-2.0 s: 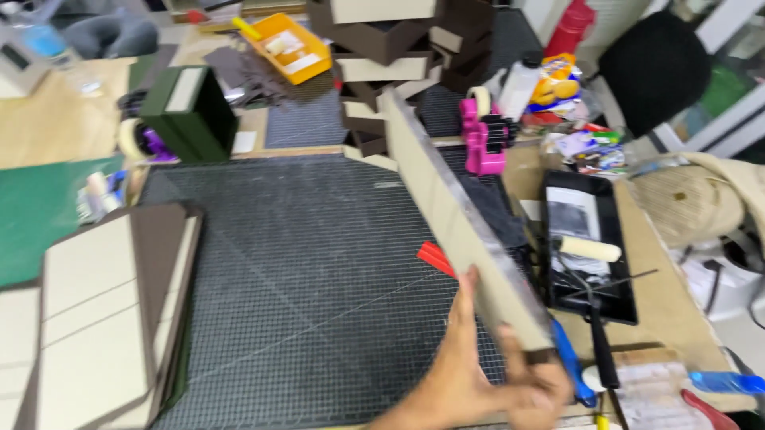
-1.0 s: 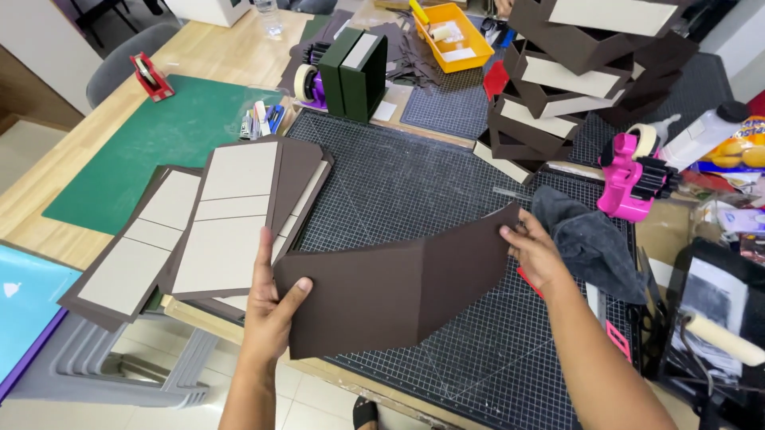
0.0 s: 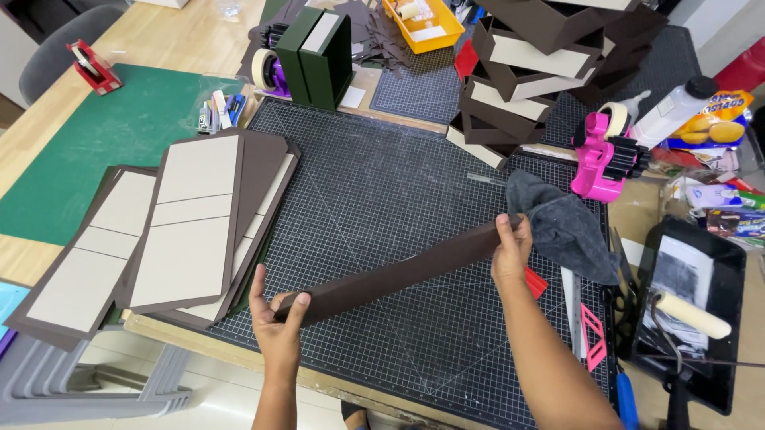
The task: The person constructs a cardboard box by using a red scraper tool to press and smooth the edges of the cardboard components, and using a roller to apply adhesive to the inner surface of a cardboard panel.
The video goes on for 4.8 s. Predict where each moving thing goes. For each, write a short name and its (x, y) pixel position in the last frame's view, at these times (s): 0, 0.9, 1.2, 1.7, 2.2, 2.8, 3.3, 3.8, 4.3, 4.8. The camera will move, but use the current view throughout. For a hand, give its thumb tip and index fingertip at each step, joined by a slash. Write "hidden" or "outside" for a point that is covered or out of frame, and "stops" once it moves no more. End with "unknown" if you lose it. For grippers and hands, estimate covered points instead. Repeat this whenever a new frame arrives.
brown and cream cardboard panel: (400, 275) (452, 252) (447, 253) (442, 256) (445, 257) (420, 277) (416, 279) (409, 276) (391, 271) (401, 261)
red scraper: (533, 282) (533, 282) (519, 268) (532, 242) (512, 231) (446, 275) (383, 309) (377, 301) (328, 315) (258, 357)
left hand: (303, 297)/(257, 268) (452, 270)/(452, 205) (451, 267)/(452, 214) (456, 269)/(457, 216) (458, 274)/(458, 222) (419, 299)/(423, 237) (375, 329)/(385, 256) (350, 337)/(362, 273) (317, 374)/(324, 313) (309, 341)/(304, 353)
right hand: (502, 217)/(507, 228) (494, 212)/(493, 220) (518, 268)/(530, 257) (521, 254)/(540, 226) (505, 245)/(513, 218) (449, 283)/(457, 250) (395, 318)/(401, 284) (397, 302)/(404, 267) (357, 316)/(366, 281) (301, 355)/(295, 320)

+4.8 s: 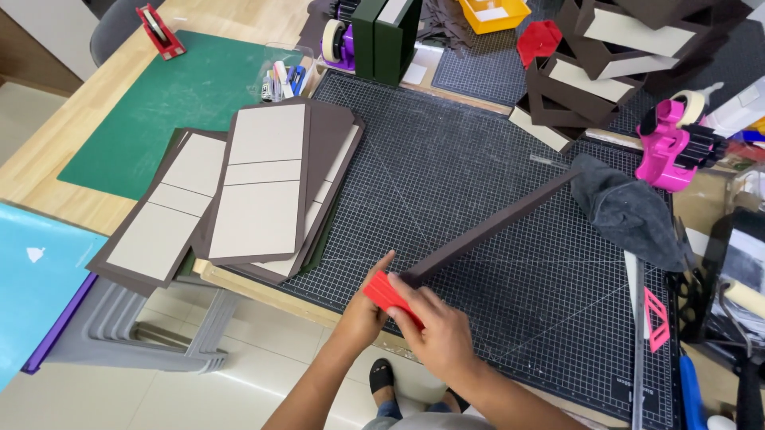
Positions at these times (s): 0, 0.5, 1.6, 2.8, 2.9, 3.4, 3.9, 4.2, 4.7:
brown and cream cardboard panel: (484, 231) (463, 240) (462, 253) (466, 264) (465, 264) (464, 265) (453, 267) (456, 264) (472, 261)
red scraper: (391, 297) (606, 317) (610, 330) stops
left hand: (390, 301)/(387, 311) (379, 297)/(390, 283) (546, 272)/(545, 266) (566, 272)/(550, 270) (566, 271)/(549, 270) (559, 272)/(550, 267) (542, 277)/(537, 270) (524, 272)/(520, 265) (501, 264)/(495, 256)
right hand: (397, 309)/(392, 276) (598, 324)/(622, 310) (568, 261)/(567, 249) (584, 272)/(580, 266) (584, 272)/(581, 267) (591, 273)/(587, 268) (572, 273)/(566, 268) (549, 275)/(543, 264) (532, 263)/(523, 250)

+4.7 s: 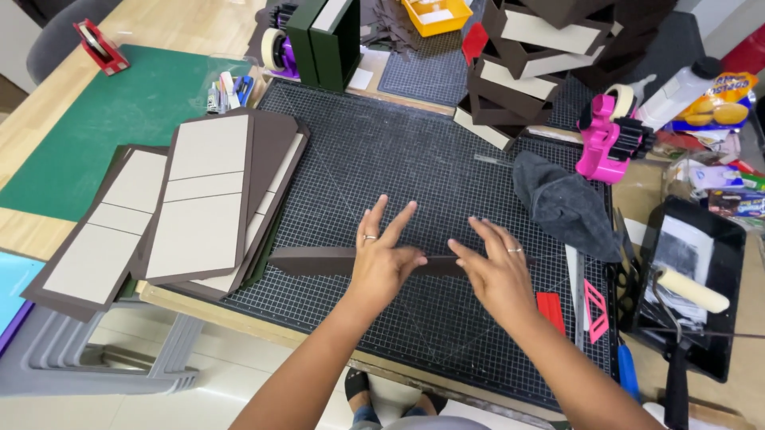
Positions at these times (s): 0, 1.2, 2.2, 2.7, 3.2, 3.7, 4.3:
brown and cream cardboard panel: (400, 262) (390, 261) (396, 257) (388, 263) (388, 258) (385, 251) (390, 251)
left hand: (428, 263)/(423, 256) (377, 255)/(374, 250) (323, 246)/(320, 242) (308, 252)/(304, 246) (293, 248)/(292, 243) (286, 247)/(290, 245) (284, 247)/(291, 240)
right hand: (459, 261)/(451, 248) (390, 257)/(381, 244) (344, 254)/(337, 238) (325, 252)/(319, 244) (325, 245)/(315, 236) (512, 238)/(501, 231) (520, 244)/(514, 237)

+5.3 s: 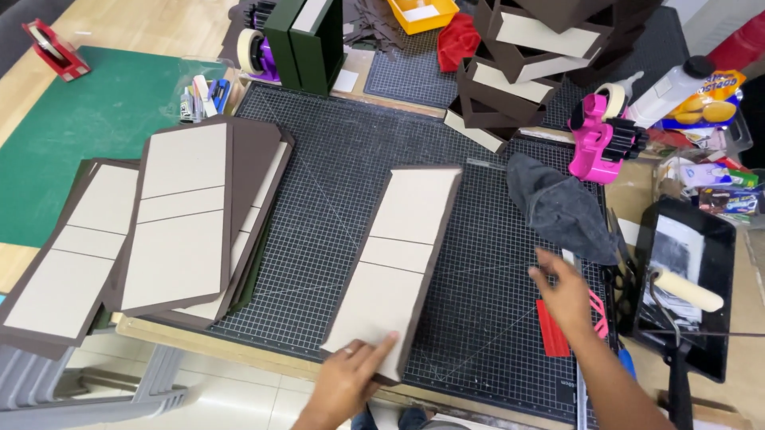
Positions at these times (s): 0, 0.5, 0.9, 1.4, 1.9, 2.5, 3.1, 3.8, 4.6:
brown and cream cardboard panel: (394, 263) (431, 246) (424, 255) stops
red scraper: (552, 328) (551, 325) (529, 308) (452, 244) (434, 251) (461, 225) (446, 210) (423, 205) (436, 172)
left hand: (385, 377)/(390, 334) (472, 352)/(497, 300) (454, 313)/(443, 275) (437, 289)/(426, 260) (433, 288)/(424, 261) (433, 286)/(423, 262) (432, 286)/(423, 260) stops
right hand: (531, 270)/(537, 250) (541, 336)/(568, 314) (525, 311)/(531, 305) (458, 260)/(457, 248) (440, 271)/(440, 256) (467, 239)/(469, 239) (455, 223)/(456, 219) (433, 218)/(421, 202) (444, 185)/(444, 186)

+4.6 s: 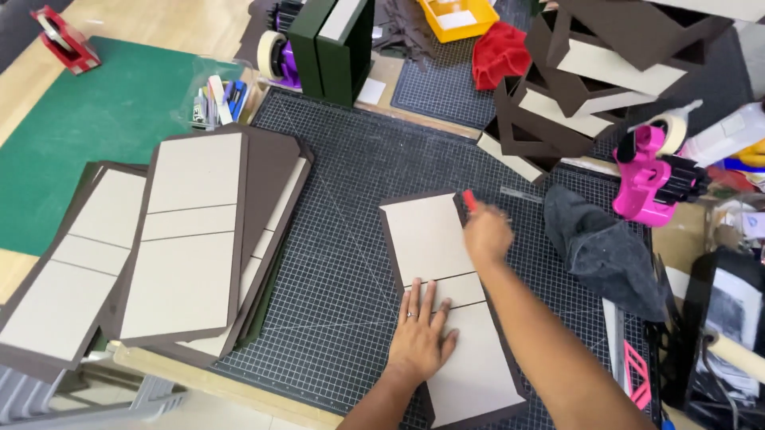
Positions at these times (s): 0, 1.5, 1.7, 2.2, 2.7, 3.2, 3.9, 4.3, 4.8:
red scraper: (470, 201) (445, 199) (464, 192) (519, 225) (522, 279) (484, 316) (496, 345) (505, 355) (515, 369)
right hand: (477, 213)/(476, 214) (452, 213)/(451, 209) (475, 206)/(471, 204) (523, 216)/(529, 223) (524, 286)/(540, 265) (492, 332)/(490, 324) (506, 364)/(500, 352) (512, 374)/(510, 361) (527, 395)/(524, 385)

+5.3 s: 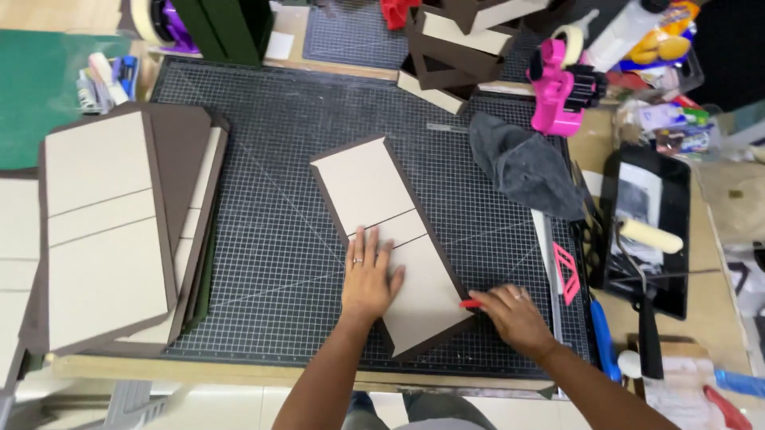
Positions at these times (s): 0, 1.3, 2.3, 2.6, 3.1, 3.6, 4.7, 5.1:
red scraper: (471, 305) (423, 227) (444, 197) (523, 152) (491, 197) (470, 214) (495, 183) (421, 207)
dark grey cloth: (522, 165) (522, 165) (522, 165) (522, 165) (522, 163) (503, 163) (516, 139) (516, 139)
right hand: (486, 307)/(470, 291) (435, 227)/(427, 222) (447, 201)/(447, 191) (532, 153)/(540, 135) (489, 198)/(494, 190) (467, 196)/(466, 191) (495, 190)/(501, 165) (431, 208)/(425, 204)

